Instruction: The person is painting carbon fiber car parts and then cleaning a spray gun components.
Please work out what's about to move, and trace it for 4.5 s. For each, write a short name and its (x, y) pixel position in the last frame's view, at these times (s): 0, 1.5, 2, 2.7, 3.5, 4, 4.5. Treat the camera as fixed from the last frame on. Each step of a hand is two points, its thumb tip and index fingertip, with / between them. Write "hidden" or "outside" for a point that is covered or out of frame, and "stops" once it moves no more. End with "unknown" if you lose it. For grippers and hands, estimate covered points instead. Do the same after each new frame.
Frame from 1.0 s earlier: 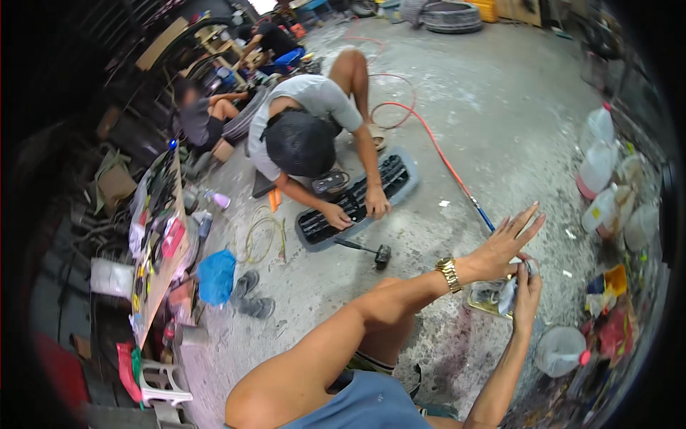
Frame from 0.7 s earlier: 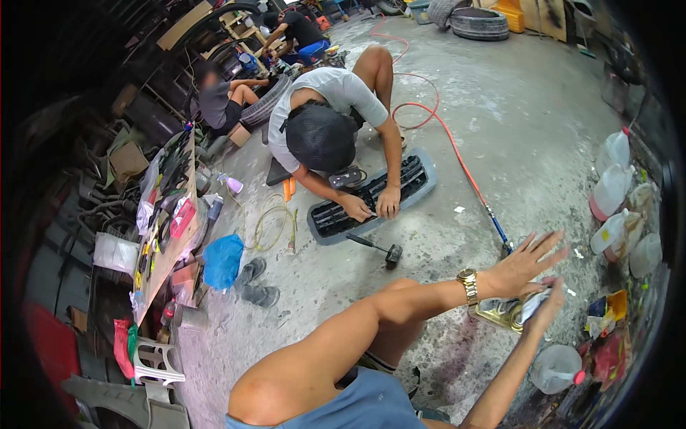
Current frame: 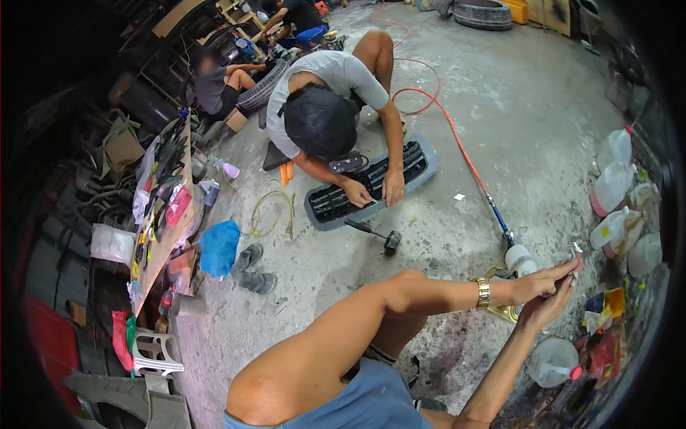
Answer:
grey cleaning rag: hidden (532, 268) (518, 277) (497, 288) stops
left hand: (550, 298)/(572, 272) (564, 300)/(574, 282) (557, 252)/(562, 247) (558, 280)/(558, 278) (535, 221)/(538, 220) (538, 328)/(556, 311) (544, 327)/(559, 308)
right hand: (573, 278)/(578, 259) (569, 286)/(573, 262) (548, 276)/(554, 261) (611, 300)/(605, 258) (576, 301)/(565, 244) (576, 302)/(570, 266) (561, 283)/(553, 253)

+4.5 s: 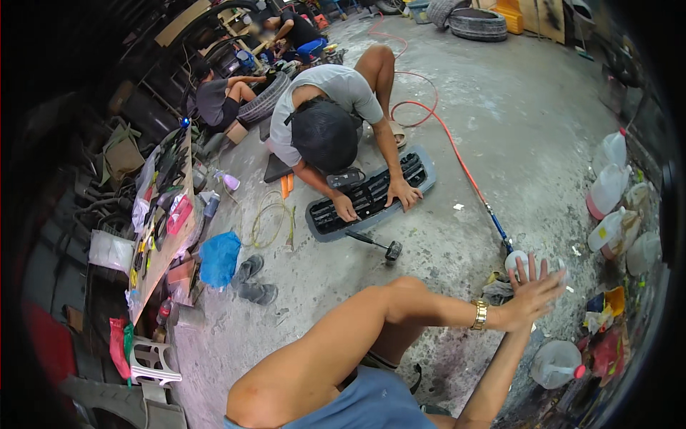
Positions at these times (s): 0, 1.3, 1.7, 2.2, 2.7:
grey cleaning rag: (497, 290) (508, 284) (508, 292) (547, 287) (492, 293)
left hand: (546, 327)/(560, 308) (528, 230)/(531, 217) (500, 299)/(507, 285) (549, 292)/(553, 295) (516, 255)/(520, 232)
right hand: (561, 285)/(552, 256) (514, 272)/(525, 249) (484, 312)/(495, 295) (558, 288)/(557, 277) (499, 294)/(506, 284)

